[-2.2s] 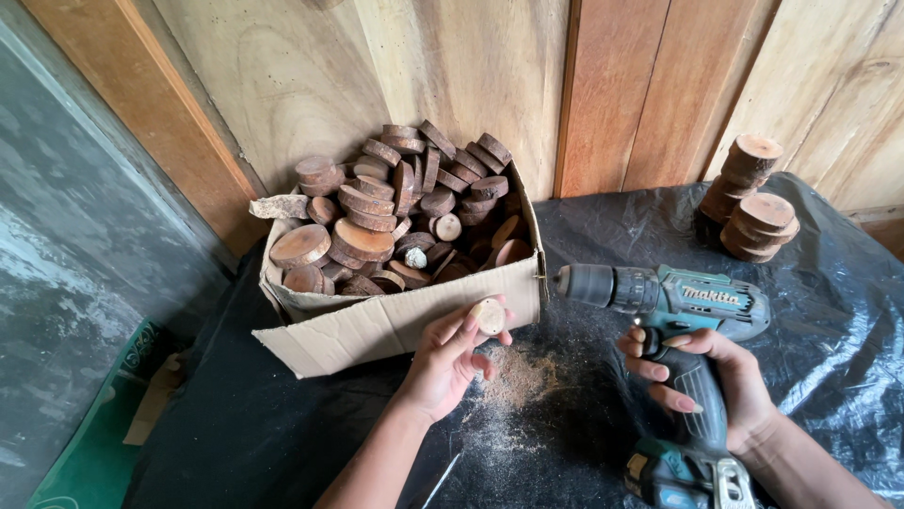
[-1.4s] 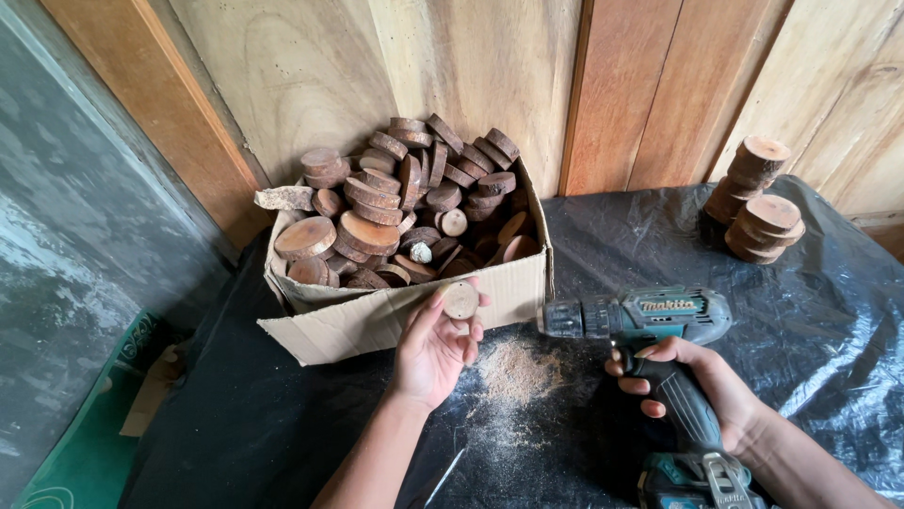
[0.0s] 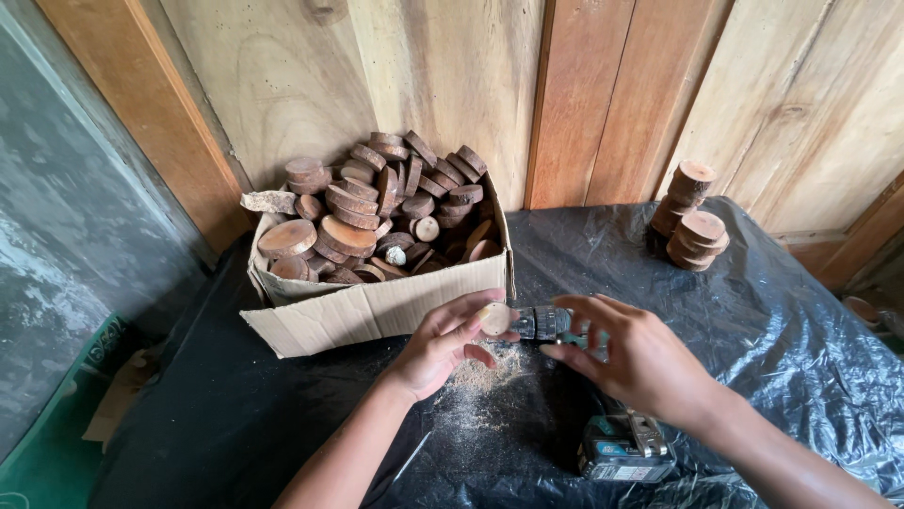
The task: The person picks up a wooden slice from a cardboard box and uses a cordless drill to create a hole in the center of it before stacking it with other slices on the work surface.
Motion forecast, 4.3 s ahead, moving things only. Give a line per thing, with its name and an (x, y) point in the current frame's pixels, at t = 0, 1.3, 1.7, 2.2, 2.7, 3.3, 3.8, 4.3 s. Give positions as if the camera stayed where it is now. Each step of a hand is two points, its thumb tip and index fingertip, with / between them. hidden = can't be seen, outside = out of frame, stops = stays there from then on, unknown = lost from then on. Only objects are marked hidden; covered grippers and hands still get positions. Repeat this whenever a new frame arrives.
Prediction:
small pale wooden slice: (494, 320) (712, 165) (716, 154) (714, 165) (697, 166) stops
left hand: (480, 324)/(502, 292) (471, 313)/(475, 316) (453, 322)/(454, 325) (457, 313)/(458, 324) (462, 308)/(465, 323) (468, 310)/(458, 331) (468, 313)/(468, 319) (464, 266)/(465, 270)
right hand: (551, 356)/(549, 306) (688, 177)/(708, 153) (692, 170)/(703, 151) (692, 167)/(715, 172) (674, 175)/(701, 148) (647, 188)/(693, 126) (610, 382)/(603, 375) (591, 375)/(644, 400)

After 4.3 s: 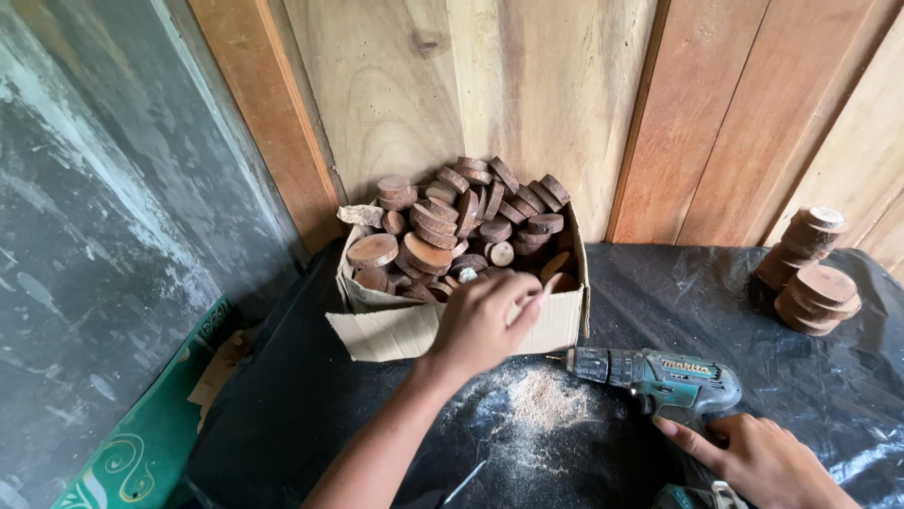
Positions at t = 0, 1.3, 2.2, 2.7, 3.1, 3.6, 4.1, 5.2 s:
teal Makita cordless drill: (678, 410) (678, 410) (678, 410) (678, 410) (678, 410) (694, 425) (765, 413) (749, 393)
orange-brown wooden slice: hidden (546, 250) (540, 307) (548, 368) (541, 347) (524, 343) (515, 343) (537, 358)
left hand: (536, 294)/(537, 298) (543, 268)/(526, 266) (525, 327)/(532, 299) (543, 353)/(559, 353) (517, 329)/(563, 326) (502, 323)/(550, 332) (498, 324)/(541, 329) (562, 387)/(529, 331)

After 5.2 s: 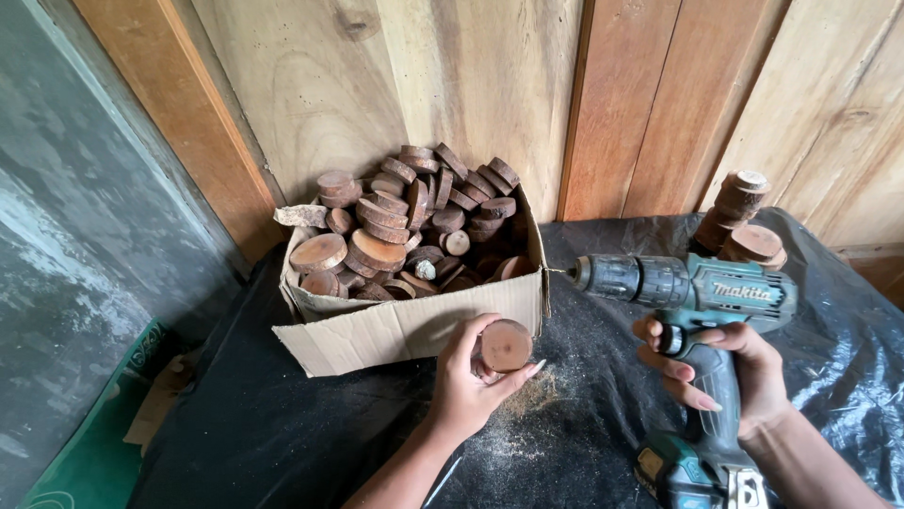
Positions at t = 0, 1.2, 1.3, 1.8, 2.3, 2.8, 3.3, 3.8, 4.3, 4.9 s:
teal Makita cordless drill: (709, 353) (672, 381) (672, 381) (670, 382) (669, 382) (670, 382) (670, 381) (669, 382) (669, 382) (674, 387)
left hand: (533, 371)/(495, 319) (487, 333)/(531, 330) (488, 334)/(531, 343) (482, 331)/(531, 364) (485, 333)/(528, 364) (484, 331)/(527, 361) (486, 333)/(528, 361) (490, 333)/(529, 348) (498, 342)/(513, 323) (512, 354)/(519, 346)
right hand: (709, 340)/(659, 336) (660, 367)/(627, 370) (660, 368)/(626, 371) (658, 369)/(624, 372) (658, 368)/(624, 373) (659, 368)/(625, 373) (659, 367)/(625, 372) (659, 368)/(625, 371) (660, 369)/(624, 373) (662, 380)/(633, 382)

